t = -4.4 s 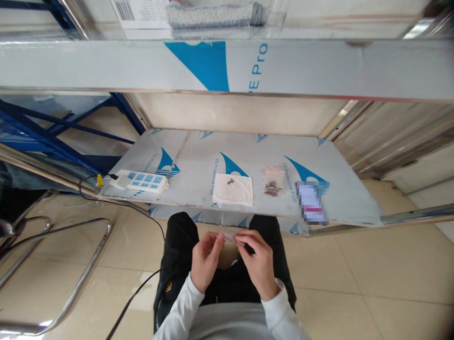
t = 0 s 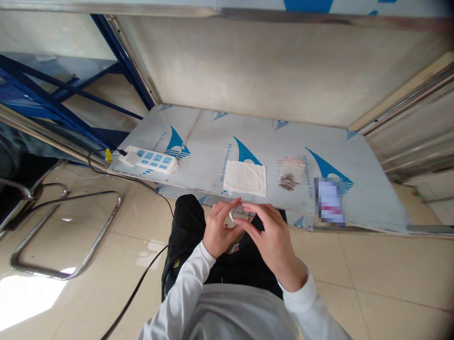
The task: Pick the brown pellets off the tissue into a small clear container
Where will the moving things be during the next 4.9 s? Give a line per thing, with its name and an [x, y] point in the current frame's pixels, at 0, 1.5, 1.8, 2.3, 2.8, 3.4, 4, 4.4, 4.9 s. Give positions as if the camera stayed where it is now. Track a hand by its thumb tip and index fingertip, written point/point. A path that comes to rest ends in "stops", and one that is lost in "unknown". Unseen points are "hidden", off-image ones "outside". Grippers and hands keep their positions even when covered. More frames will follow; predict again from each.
small clear zip bag: [239, 216] [246, 234] [249, 237] [246, 233] [248, 235] [246, 227] [247, 230] [249, 233] [291, 182]
left hand: [245, 218]/[242, 200] [245, 226]/[245, 228] [250, 231]/[249, 231] [244, 222]/[242, 225] [239, 225]/[238, 231] [250, 221]/[250, 218] [245, 220]/[246, 222] [241, 220]/[247, 228] [222, 210]/[227, 213]
right hand: [238, 220]/[241, 208] [251, 229]/[248, 231] [253, 230]/[248, 235] [256, 225]/[254, 231] [261, 227]/[256, 233] [252, 220]/[253, 222] [255, 220]/[253, 224] [262, 223]/[252, 222] [298, 177]/[297, 175]

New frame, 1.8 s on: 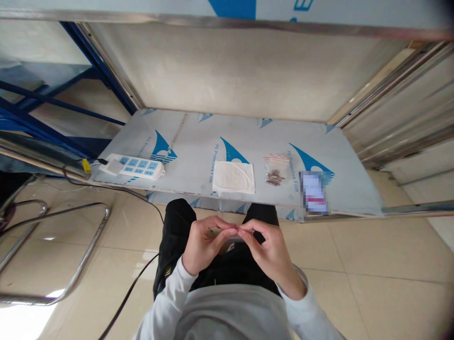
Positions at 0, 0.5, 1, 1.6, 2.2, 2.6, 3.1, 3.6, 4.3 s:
small clear zip bag: [235, 236] [233, 232] [234, 235] [232, 227] [233, 229] [235, 232] [276, 178] hidden hidden
left hand: [236, 231]/[235, 230] [230, 222]/[229, 225] [225, 226]/[224, 231] [235, 220]/[236, 217] [231, 219]/[233, 221] [227, 220]/[234, 227] [208, 212]/[215, 214] [206, 210]/[210, 211] [198, 216]/[201, 215]
right hand: [238, 229]/[235, 234] [241, 223]/[240, 230] [246, 225]/[241, 232] [237, 219]/[239, 221] [239, 219]/[238, 223] [247, 221]/[238, 221] [281, 173]/[281, 171] [288, 179]/[295, 169] [271, 169]/[271, 163]

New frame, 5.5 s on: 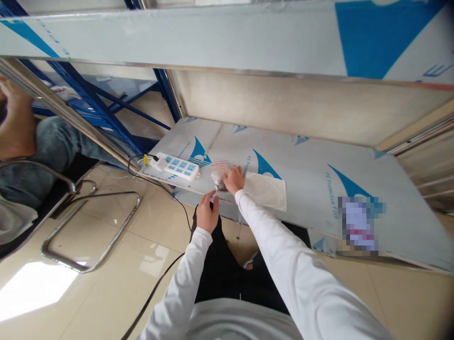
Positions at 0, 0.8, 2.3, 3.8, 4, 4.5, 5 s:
small clear zip bag: hidden [242, 165] [273, 243] [295, 206] [291, 201] [292, 197] [291, 196]
left hand: [217, 198]/[217, 192] [227, 174]/[228, 175] [258, 239]/[257, 244] [274, 225]/[262, 188] [273, 210]/[269, 183] [264, 202]/[267, 187] [272, 183]/[268, 174]
right hand: [224, 174]/[226, 169] [241, 167]/[238, 165] [258, 245]/[254, 255] [274, 209]/[269, 204] [273, 204]/[269, 193] [279, 195]/[273, 187] [289, 196]/[284, 192]

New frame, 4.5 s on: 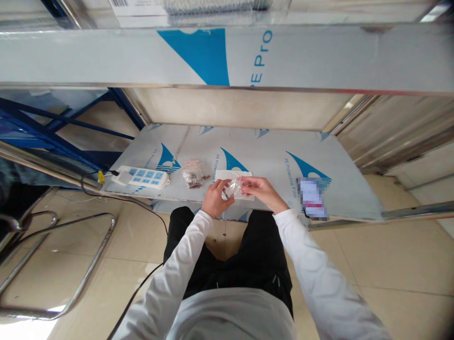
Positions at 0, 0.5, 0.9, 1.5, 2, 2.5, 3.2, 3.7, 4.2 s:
small clear zip bag: [233, 188] [241, 186] [245, 182] [266, 176] stops
small clear zip bag: hidden hidden hidden hidden [183, 177] [175, 178] [212, 221] [217, 223] [218, 220]
left hand: [230, 196]/[231, 182] [238, 176]/[234, 169] [227, 179]/[229, 173] [230, 192]/[222, 181] [191, 178]/[187, 179] [187, 173]/[181, 175] [218, 218]/[218, 223] [224, 221]/[222, 229] [226, 220]/[224, 226]
right hand: [239, 187]/[235, 180] [252, 185]/[249, 183] [250, 186]/[247, 180] [263, 174]/[264, 180] [266, 181]/[276, 172] [226, 181]/[228, 174] [219, 231]/[216, 221] [223, 225]/[225, 233] [225, 223]/[222, 223]

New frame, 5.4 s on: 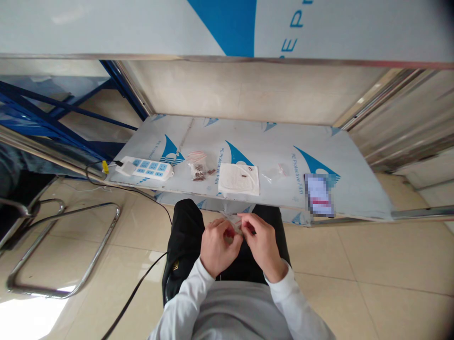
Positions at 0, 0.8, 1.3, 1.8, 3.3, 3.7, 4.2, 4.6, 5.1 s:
small clear zip bag: [232, 225] [243, 189] [282, 169] stops
small clear zip bag: hidden hidden hidden hidden [202, 168] [232, 188] [229, 226] [230, 236] [229, 239]
left hand: [234, 233]/[232, 240] [238, 196]/[241, 182] [250, 171]/[247, 163] unknown
right hand: [243, 224]/[237, 226] [251, 192]/[247, 188] [275, 207]/[270, 205] [267, 214]/[262, 211] [267, 198]/[271, 190] [232, 178]/[227, 178] [231, 242]/[230, 223] [231, 242]/[226, 243] [231, 244]/[225, 244]

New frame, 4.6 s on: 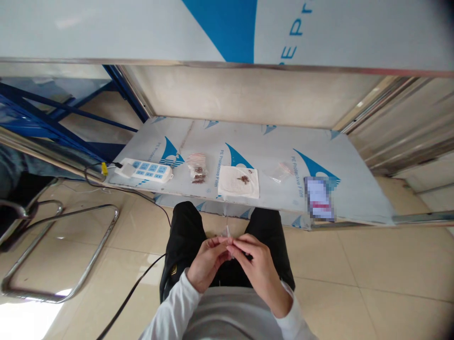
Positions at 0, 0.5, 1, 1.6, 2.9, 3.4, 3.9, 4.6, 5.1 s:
small clear zip bag: [229, 241] [228, 243] [232, 246] [238, 240] [242, 173] [244, 169] [261, 183] [280, 172] [281, 172]
left hand: [233, 241]/[233, 243] [231, 242]/[232, 247] [234, 245]/[233, 253] [239, 247]/[237, 245] [250, 174]/[248, 167] [244, 174]/[242, 164] [253, 205]/[243, 184] [194, 170]/[187, 169] [188, 164]/[186, 164]
right hand: [230, 247]/[225, 248] [230, 248]/[224, 248] [235, 245]/[233, 258] [245, 240]/[238, 238] [266, 224]/[259, 222] [263, 223]/[258, 221] [264, 186]/[261, 187] [285, 170]/[293, 167] [285, 188]/[294, 179]

